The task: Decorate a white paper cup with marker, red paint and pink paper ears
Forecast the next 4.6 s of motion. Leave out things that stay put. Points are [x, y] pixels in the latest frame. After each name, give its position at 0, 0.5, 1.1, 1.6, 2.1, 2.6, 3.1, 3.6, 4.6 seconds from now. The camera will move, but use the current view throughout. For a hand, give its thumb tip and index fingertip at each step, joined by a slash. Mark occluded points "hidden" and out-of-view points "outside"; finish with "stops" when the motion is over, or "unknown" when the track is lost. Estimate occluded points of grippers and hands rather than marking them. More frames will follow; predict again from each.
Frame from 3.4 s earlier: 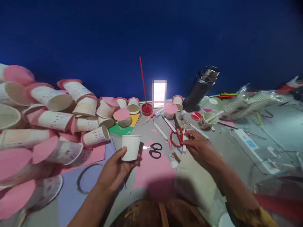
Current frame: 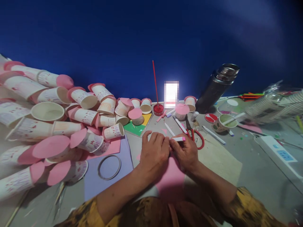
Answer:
white paper cup: hidden [147, 182] [147, 182] [147, 182] [147, 182] [152, 160] [162, 152] [159, 151] [147, 150]
white marker with pink end: [176, 139] [178, 138] [176, 136] [175, 133] [176, 131] [179, 130] [174, 136] [173, 138] [178, 130]
left hand: [166, 143]/[169, 142] [172, 141]/[171, 142] [149, 134]/[152, 144] [141, 150]/[140, 156] unknown
right hand: [170, 139]/[172, 143] [173, 138]/[173, 140] [179, 132]/[177, 136] [178, 130]/[175, 131] [178, 129]/[177, 132] [179, 127]/[177, 128] [171, 140]/[167, 136] [172, 143]/[165, 141] [179, 128]/[173, 128]

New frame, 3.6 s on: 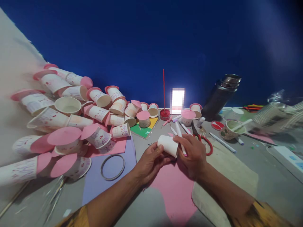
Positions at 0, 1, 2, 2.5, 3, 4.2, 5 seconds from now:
white paper cup: [168, 146] [155, 147] [158, 148] [156, 149] stops
white marker with pink end: [181, 139] [186, 131] [184, 138] [183, 141] [181, 142] [179, 148] [180, 149]
left hand: [166, 146]/[167, 144] [154, 140]/[158, 139] [154, 139]/[163, 139] [153, 138]/[162, 139] [153, 140]/[161, 139] stops
right hand: [180, 144]/[173, 140] [187, 127]/[181, 130] [181, 136]/[181, 137] [179, 139]/[181, 141] [176, 142]/[177, 142] [172, 149]/[174, 149] [172, 151]/[173, 151]

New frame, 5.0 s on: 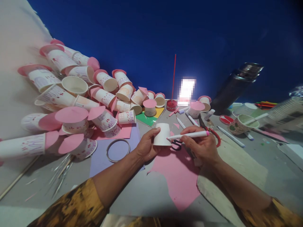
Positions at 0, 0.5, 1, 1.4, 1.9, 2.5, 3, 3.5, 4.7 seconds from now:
white marker with pink end: [189, 136] [190, 137] [190, 141] [190, 141] [194, 129] [259, 138] [259, 132] [271, 135] [272, 142]
right hand: [180, 137]/[181, 137] [181, 138]/[181, 138] [180, 141]/[180, 142] [180, 141]/[179, 143] [184, 128]/[182, 126] [257, 149]/[251, 141] [258, 137]/[255, 135] [273, 144]/[271, 146] [244, 139]/[244, 141]

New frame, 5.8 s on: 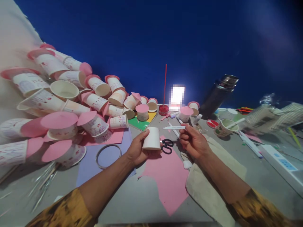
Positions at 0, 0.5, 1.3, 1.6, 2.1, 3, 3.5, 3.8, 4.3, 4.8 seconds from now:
white marker with purple end: [176, 127] [178, 133] [181, 138] [184, 142] [182, 143] [180, 147] [181, 143] [180, 147] stops
left hand: [150, 130]/[159, 131] [149, 129]/[159, 131] [154, 131]/[161, 133] [153, 132]/[160, 133] [155, 133]/[161, 132] stops
right hand: [186, 124]/[184, 126] [184, 130]/[181, 132] [182, 136]/[180, 135] [180, 141]/[182, 141] [176, 144]/[179, 143] [175, 148]/[175, 147] [175, 144]/[176, 143] [174, 147]/[175, 146] stops

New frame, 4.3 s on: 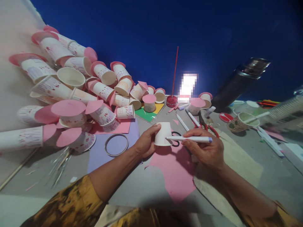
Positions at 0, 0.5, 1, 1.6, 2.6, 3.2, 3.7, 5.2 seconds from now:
white marker with purple end: [190, 139] [190, 139] [192, 139] [195, 137] [195, 139] [196, 143] [196, 142] [193, 140]
right hand: [183, 139]/[184, 138] [182, 140]/[182, 140] [184, 138]/[185, 139] [187, 137]/[188, 137] [188, 138]/[189, 139] [189, 142]/[189, 144] [189, 140]/[189, 142] [186, 139]/[185, 140]

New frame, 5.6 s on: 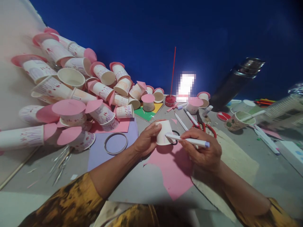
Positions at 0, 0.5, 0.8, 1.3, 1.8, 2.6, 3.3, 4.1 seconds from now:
white marker with purple end: [188, 141] [190, 141] [190, 143] [189, 142] [196, 138] [196, 139] [196, 142] [196, 142]
right hand: [182, 138]/[180, 141] [184, 139]/[182, 143] [183, 141]/[182, 146] [183, 141]/[181, 145] [188, 135]/[188, 140] [189, 136]/[189, 141] [188, 139]/[190, 144] [189, 138]/[190, 144]

